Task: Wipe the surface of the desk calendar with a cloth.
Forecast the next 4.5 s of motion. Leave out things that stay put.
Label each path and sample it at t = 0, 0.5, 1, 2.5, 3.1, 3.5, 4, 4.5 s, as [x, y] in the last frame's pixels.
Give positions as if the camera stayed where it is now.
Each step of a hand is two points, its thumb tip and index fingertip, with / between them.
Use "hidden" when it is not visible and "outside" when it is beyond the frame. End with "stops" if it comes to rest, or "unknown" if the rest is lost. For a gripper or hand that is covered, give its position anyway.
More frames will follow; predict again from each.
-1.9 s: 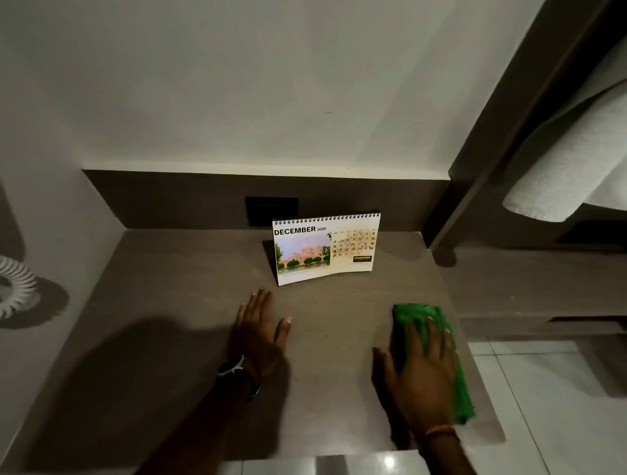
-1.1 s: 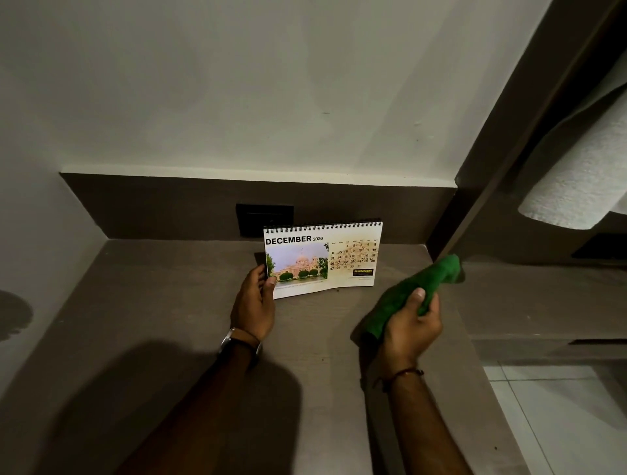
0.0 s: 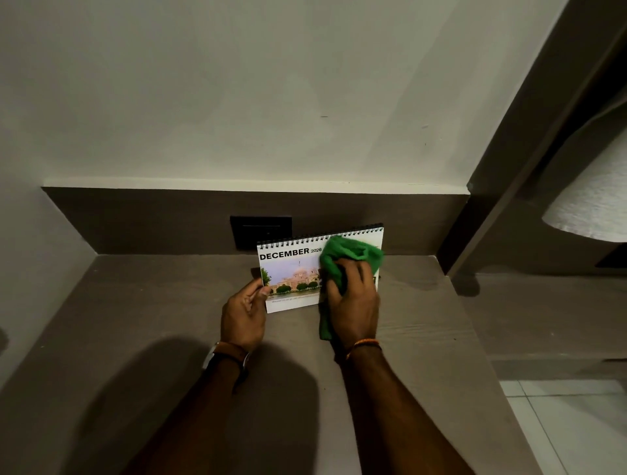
green cloth: [349, 269] [315, 275] [326, 272] [318, 272] [303, 271] [370, 255] [380, 257] [327, 249]
left hand: [265, 289]/[262, 277] [266, 287]/[263, 273] [265, 287]/[268, 278] [264, 289]/[268, 280] [262, 289]/[268, 292] [265, 290]/[268, 283] [265, 289]/[264, 280] [266, 289]/[265, 278]
right hand: [332, 281]/[339, 263] [296, 295]/[297, 276] [315, 286]/[312, 271] [304, 296]/[298, 272] [292, 298]/[285, 276] [359, 274]/[358, 251] [373, 279]/[371, 255] [325, 282]/[312, 253]

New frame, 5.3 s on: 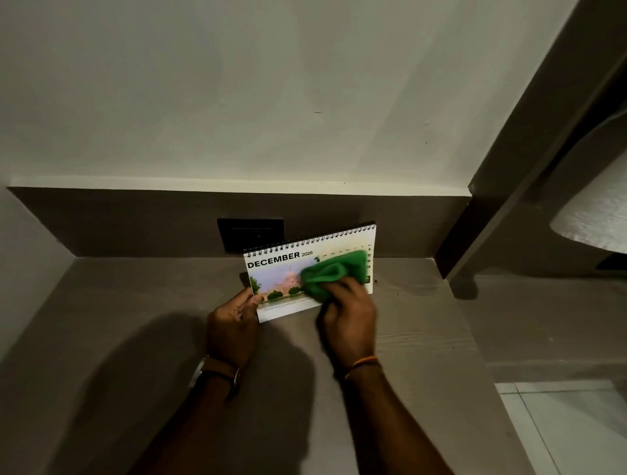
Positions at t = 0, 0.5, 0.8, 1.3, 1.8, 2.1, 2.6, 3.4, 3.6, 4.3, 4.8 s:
green cloth: [335, 274] [290, 286] [353, 261] [300, 295] [325, 263] [366, 259] [330, 286] [286, 289] [292, 296] [332, 301] [344, 262]
left hand: [255, 298]/[255, 287] [247, 303]/[254, 312] [255, 296]/[262, 290] [257, 301]/[259, 292] [256, 295]/[262, 305] [257, 296]/[264, 297] [257, 296]/[264, 293] [252, 306]/[257, 308] [250, 304]/[255, 284] stops
right hand: [335, 305]/[322, 285] [263, 319]/[262, 301] [350, 289]/[341, 262] [280, 325]/[274, 315] [312, 290]/[308, 261] [359, 285]/[355, 257] [311, 305]/[311, 283] [262, 322]/[253, 301] [268, 327]/[265, 311] [314, 321]/[302, 307] [322, 280]/[327, 254]

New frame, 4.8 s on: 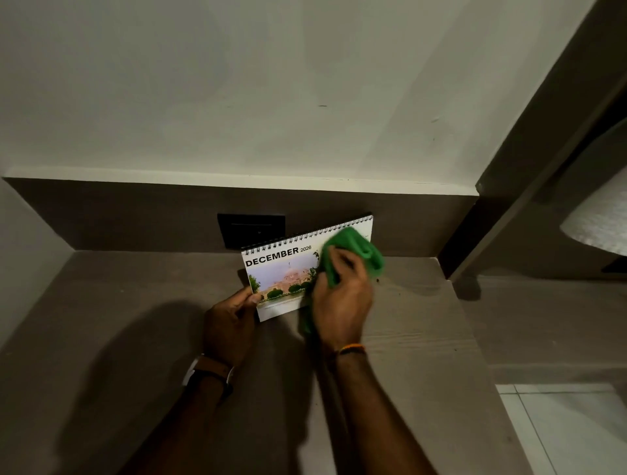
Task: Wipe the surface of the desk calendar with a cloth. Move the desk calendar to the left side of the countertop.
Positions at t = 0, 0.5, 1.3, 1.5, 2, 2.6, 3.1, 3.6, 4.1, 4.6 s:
spiral-bound desk calendar: [310, 267] [313, 272] [313, 271] [313, 272] [312, 277] [193, 283] [112, 290] [103, 291] [137, 287] [130, 281]
green cloth: [347, 261] [340, 252] [363, 312] [399, 366] [389, 373] stops
left hand: [255, 295]/[256, 283] [254, 294]/[262, 291] [254, 294]/[261, 293] [253, 295]/[260, 293] [250, 294]/[256, 284] [146, 307]/[141, 293] [56, 329]/[56, 323] [88, 338]/[19, 332] [159, 363]/[108, 347] [80, 335]/[77, 332]
right hand: [324, 279]/[329, 252] [339, 287]/[329, 258] [341, 335]/[334, 324] [363, 373]/[369, 329] [363, 269]/[374, 258] [254, 270]/[267, 260] [189, 273]/[197, 260] [188, 285]/[200, 260] [324, 328]/[345, 303] [211, 281]/[216, 259]

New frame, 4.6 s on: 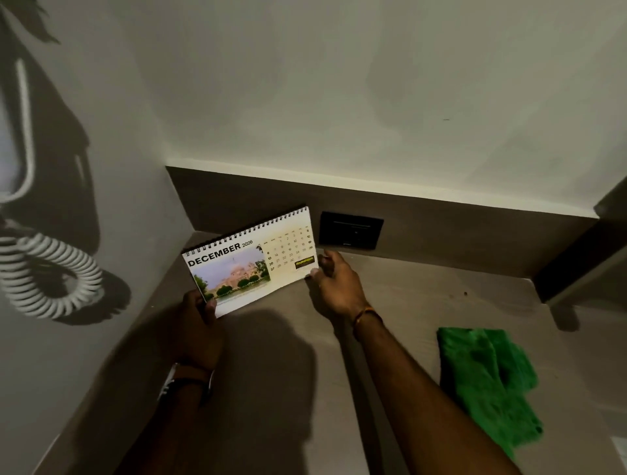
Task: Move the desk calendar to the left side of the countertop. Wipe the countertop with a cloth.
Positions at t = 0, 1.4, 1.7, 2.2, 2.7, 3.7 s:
spiral-bound desk calendar: [256, 261] [232, 262] stops
green cloth: [489, 384] [489, 384] [489, 384] [506, 411] [496, 414] outside
left hand: [211, 299]/[207, 297] [210, 305]/[162, 286] [332, 356]/[315, 311] [383, 384]/[365, 333] stops
right hand: [315, 270]/[318, 251] [298, 283]/[313, 250] [403, 330]/[414, 312] [509, 400]/[513, 376] [495, 386]/[517, 394] [524, 452]/[573, 424]

